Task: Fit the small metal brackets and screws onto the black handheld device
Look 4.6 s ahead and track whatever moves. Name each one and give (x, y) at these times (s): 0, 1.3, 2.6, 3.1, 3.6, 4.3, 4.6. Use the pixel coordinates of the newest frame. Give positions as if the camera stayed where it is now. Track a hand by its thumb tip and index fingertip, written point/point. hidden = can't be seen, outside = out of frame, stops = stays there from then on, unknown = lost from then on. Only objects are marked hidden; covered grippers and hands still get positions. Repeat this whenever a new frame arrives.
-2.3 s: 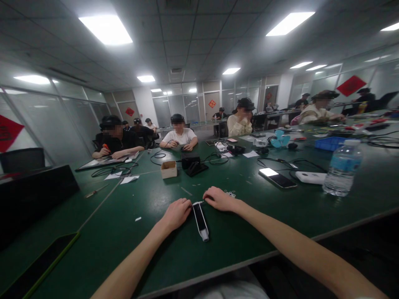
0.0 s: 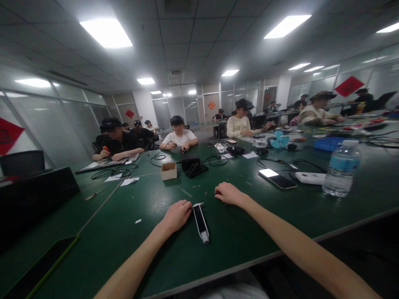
right hand: (216, 196)/(217, 196) (221, 196)/(220, 194) (219, 196)/(220, 199) (207, 200)/(204, 201) (205, 203)/(203, 204) (205, 205)/(202, 204) (203, 206)/(202, 205)

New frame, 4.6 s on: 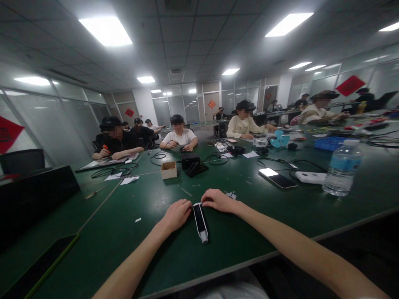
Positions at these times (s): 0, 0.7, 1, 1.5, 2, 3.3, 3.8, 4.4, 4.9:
right hand: (203, 205)/(202, 204) (205, 198)/(205, 196) (222, 191)/(218, 192) (225, 192)/(221, 194) (227, 191)/(225, 192) (211, 193)/(208, 193) (196, 206)/(196, 204) stops

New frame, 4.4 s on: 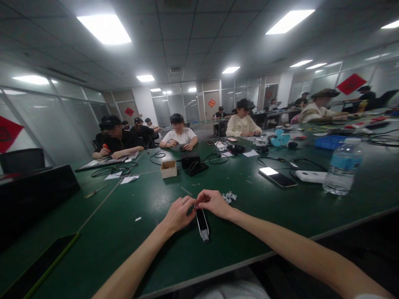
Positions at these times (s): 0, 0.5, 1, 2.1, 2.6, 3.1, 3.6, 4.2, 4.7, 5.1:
left hand: (194, 209)/(197, 205) (198, 209)/(196, 208) (193, 209)/(193, 210) (188, 206)/(189, 208) (189, 205)/(189, 207) (189, 204)/(191, 205) stops
right hand: (196, 207)/(197, 202) (196, 207)/(198, 203) (197, 202)/(198, 202) (205, 203)/(204, 205) stops

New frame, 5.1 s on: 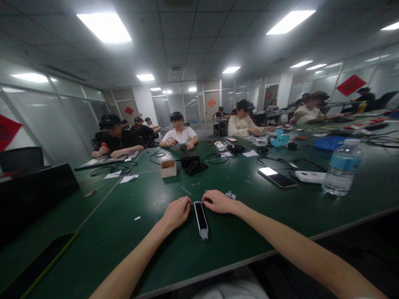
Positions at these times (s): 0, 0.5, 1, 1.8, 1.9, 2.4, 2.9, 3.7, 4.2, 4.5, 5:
bunch of small metal brackets: (231, 195) (231, 195) (231, 195) (231, 195) (231, 195) (231, 195) (231, 195) (223, 191) (232, 188) (229, 191) (221, 196)
right hand: (204, 203)/(203, 205) (204, 203)/(203, 204) (204, 203)/(203, 205) (203, 204)/(203, 205) (203, 204)/(203, 205) (222, 188)/(221, 187) (228, 193)/(226, 192) (224, 188)/(224, 188) (235, 185)/(233, 186) (232, 188)/(231, 189) (221, 193)/(220, 193)

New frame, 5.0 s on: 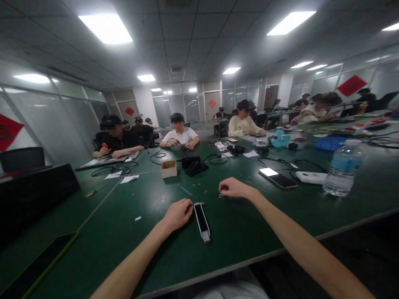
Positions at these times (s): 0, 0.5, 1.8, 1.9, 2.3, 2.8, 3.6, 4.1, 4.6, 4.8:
bunch of small metal brackets: (223, 195) hidden hidden hidden hidden hidden (230, 190) stops
right hand: (222, 193)/(221, 193) (220, 196)/(219, 197) (218, 196)/(220, 198) (217, 195)/(219, 198) (218, 195)/(220, 197) (217, 194)/(218, 195) (204, 200)/(204, 202) (200, 204)/(200, 206) (204, 199)/(204, 200) (208, 202)/(206, 202)

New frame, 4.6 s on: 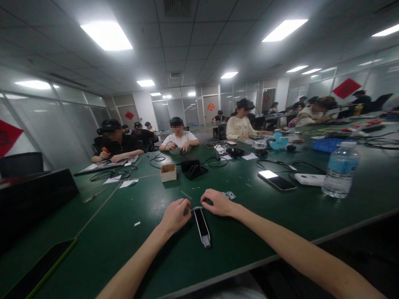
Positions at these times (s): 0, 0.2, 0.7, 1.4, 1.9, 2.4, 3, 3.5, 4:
right hand: (203, 204)/(203, 204) (207, 206)/(205, 206) (205, 207)/(204, 208) (206, 208)/(205, 209) (217, 192)/(218, 194) (230, 203)/(229, 202) (232, 202)/(232, 200) stops

